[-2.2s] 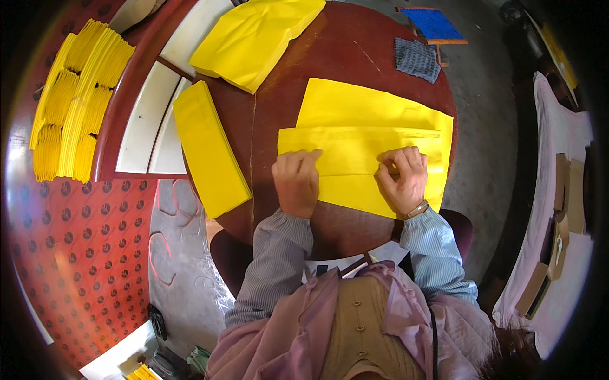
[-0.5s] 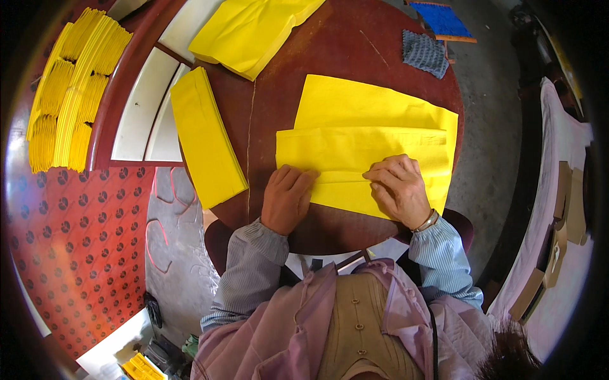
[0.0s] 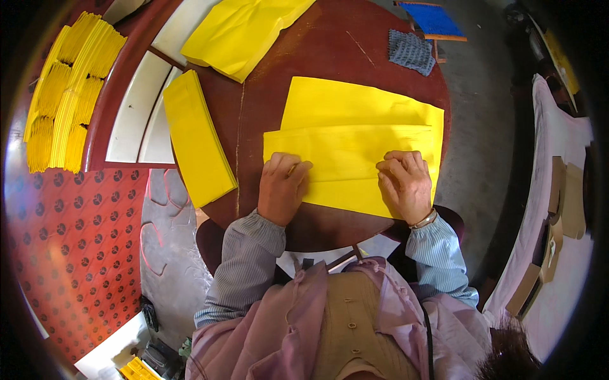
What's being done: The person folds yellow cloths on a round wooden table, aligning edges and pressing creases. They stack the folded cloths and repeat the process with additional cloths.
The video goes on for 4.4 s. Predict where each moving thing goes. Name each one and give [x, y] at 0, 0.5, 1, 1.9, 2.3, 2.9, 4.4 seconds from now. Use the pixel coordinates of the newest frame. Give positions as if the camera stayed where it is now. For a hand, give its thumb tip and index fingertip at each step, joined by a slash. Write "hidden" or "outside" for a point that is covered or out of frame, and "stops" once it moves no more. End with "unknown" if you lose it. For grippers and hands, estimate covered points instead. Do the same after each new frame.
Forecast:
left hand: [304, 175]/[311, 161] [338, 173]/[339, 159] [347, 171]/[348, 162] [306, 180]/[302, 174] [302, 178]/[301, 170] [316, 173]/[319, 156] [336, 168]/[297, 128]
right hand: [384, 174]/[385, 166] [413, 169]/[414, 166] [373, 175]/[368, 164] [382, 174]/[384, 166] [382, 169]/[384, 161] [368, 174]/[359, 168] [394, 151]/[409, 121]

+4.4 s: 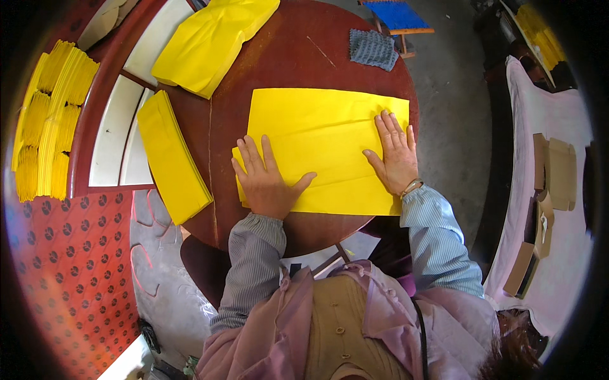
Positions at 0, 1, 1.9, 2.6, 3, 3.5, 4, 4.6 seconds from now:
folded yellow cloth: [324, 157] [329, 180] [179, 150] [174, 153] [174, 153] [170, 155] stops
stack of flat yellow cloths: [327, 116] [327, 116] [327, 116] [327, 116] [327, 116] [327, 116] [329, 132] [297, 138]
left hand: [307, 173]/[265, 138] [319, 188]/[314, 176] [166, 144]/[165, 140] [182, 195]/[171, 181] [184, 196]/[169, 178] [178, 211]/[167, 190] [241, 235]/[240, 228] [281, 203]/[276, 196]
right hand: [364, 149]/[376, 118] [392, 190]/[375, 171] [198, 177]/[198, 163] [204, 174]/[213, 172] [207, 174]/[215, 170] [209, 166]/[212, 157] [382, 165]/[388, 148] [385, 139]/[389, 122]

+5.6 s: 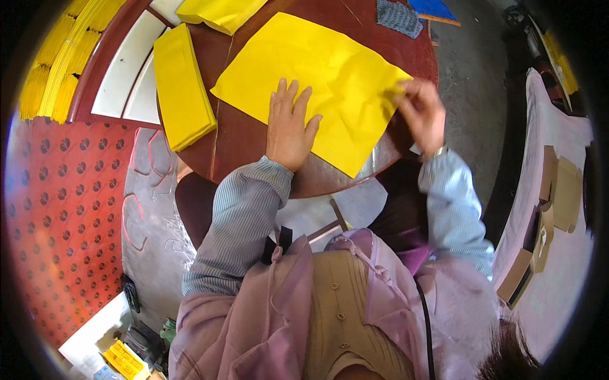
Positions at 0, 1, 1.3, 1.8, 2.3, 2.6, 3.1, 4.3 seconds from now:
left hand: [315, 118]/[310, 90] [336, 156]/[337, 148] [335, 149]/[336, 145] [338, 151]/[336, 145] [337, 150]/[336, 146] [336, 154]/[337, 146] [337, 149]/[336, 145] [335, 154]/[337, 145]
right hand: [397, 99]/[399, 87] [360, 163]/[363, 151] [359, 164]/[363, 157] [360, 161]/[369, 153] stops

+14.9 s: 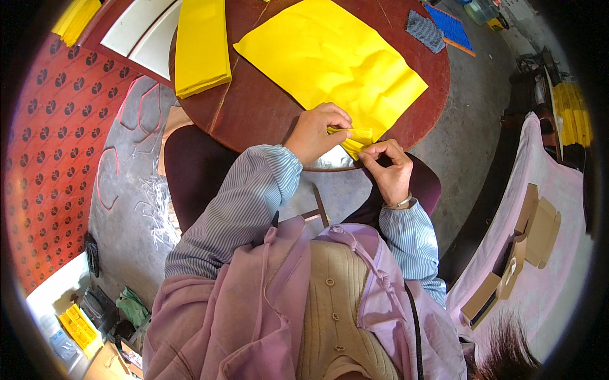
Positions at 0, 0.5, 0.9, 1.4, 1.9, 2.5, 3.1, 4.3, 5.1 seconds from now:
right hand: [361, 155]/[368, 153] [361, 155]/[368, 153] [361, 154]/[368, 152] [360, 155]/[368, 151] [363, 153]/[368, 150] [367, 138]/[374, 120] [427, 46]/[432, 45] [363, 148]/[367, 143] [363, 147]/[368, 143]

